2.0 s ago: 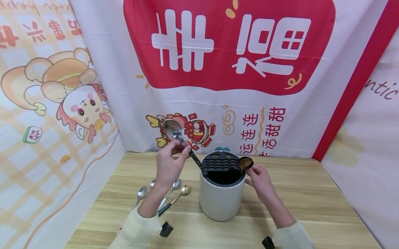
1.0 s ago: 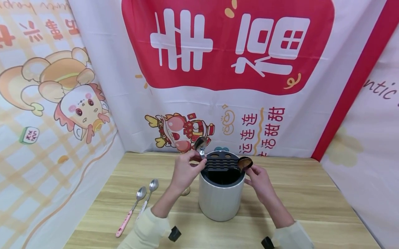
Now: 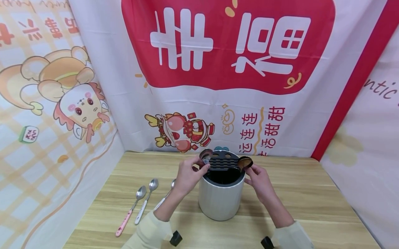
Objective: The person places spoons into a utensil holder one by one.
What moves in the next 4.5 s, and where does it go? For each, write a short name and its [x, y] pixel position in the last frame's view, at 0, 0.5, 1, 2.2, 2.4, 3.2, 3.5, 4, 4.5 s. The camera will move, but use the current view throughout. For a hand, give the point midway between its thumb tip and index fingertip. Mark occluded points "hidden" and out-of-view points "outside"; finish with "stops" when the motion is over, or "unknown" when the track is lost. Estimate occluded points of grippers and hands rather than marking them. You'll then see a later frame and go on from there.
left hand: [206, 164] [206, 164] [205, 164] [174, 188] [171, 196] [168, 205] [168, 205] [172, 205] [174, 201]

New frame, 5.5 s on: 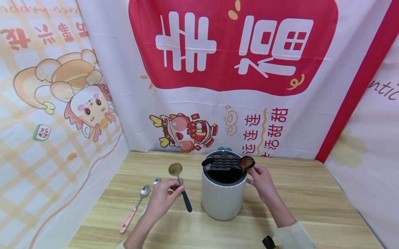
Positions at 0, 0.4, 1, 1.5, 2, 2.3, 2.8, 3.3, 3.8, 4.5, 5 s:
gold spoon with green handle: [182, 187] [182, 179] [186, 164] [199, 159] [208, 161] [212, 161] [212, 161] [214, 165] stops
left hand: [182, 188] [182, 180] [188, 166] [198, 158] [209, 162] [211, 164] [211, 165] [213, 165] [213, 165] [190, 168] [176, 181]

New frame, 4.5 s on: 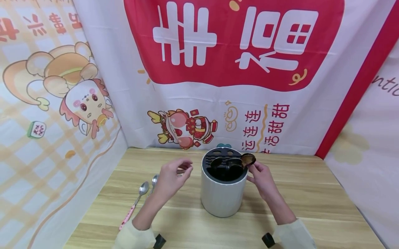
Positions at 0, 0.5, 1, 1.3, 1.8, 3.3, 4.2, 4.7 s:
steel spoon with white handle: [172, 193] [172, 193] [172, 193] [172, 193] [171, 195] [185, 185] [192, 180] [198, 171]
left hand: [190, 166] [175, 178] [170, 188] [168, 192] [165, 198] [180, 183] [186, 173] [191, 167]

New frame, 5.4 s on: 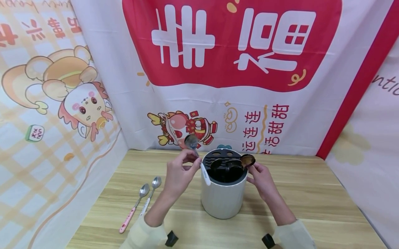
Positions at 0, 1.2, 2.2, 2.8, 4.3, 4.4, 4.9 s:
steel spoon with white handle: [200, 160] [207, 164] [208, 166] hidden hidden hidden hidden
left hand: [197, 157] [212, 160] [208, 165] [199, 168] [151, 195] [150, 196] [147, 200]

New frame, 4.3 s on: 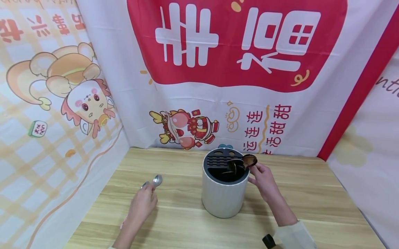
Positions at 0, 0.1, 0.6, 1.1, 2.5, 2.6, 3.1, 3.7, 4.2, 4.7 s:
steel spoon with white patterned handle: [152, 190] [152, 190] [152, 195] [153, 198] [164, 191] [164, 191] [168, 186] [172, 182] [174, 173] [181, 166]
left hand: [152, 192] [151, 194] [147, 197] [150, 202] [163, 188] [164, 187] [167, 184] [171, 180] [173, 173] [181, 165]

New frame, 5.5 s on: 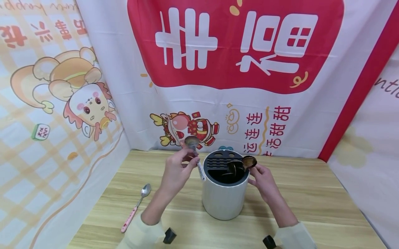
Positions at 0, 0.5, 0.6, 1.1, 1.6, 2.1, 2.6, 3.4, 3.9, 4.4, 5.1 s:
steel spoon with white patterned handle: [197, 158] [205, 153] [206, 153] [214, 156] [213, 165] [218, 168] hidden hidden hidden hidden hidden
left hand: [196, 156] [204, 151] [205, 151] [212, 155] [215, 161] [218, 168] [203, 168] [162, 182] [145, 194] [137, 205] [136, 210]

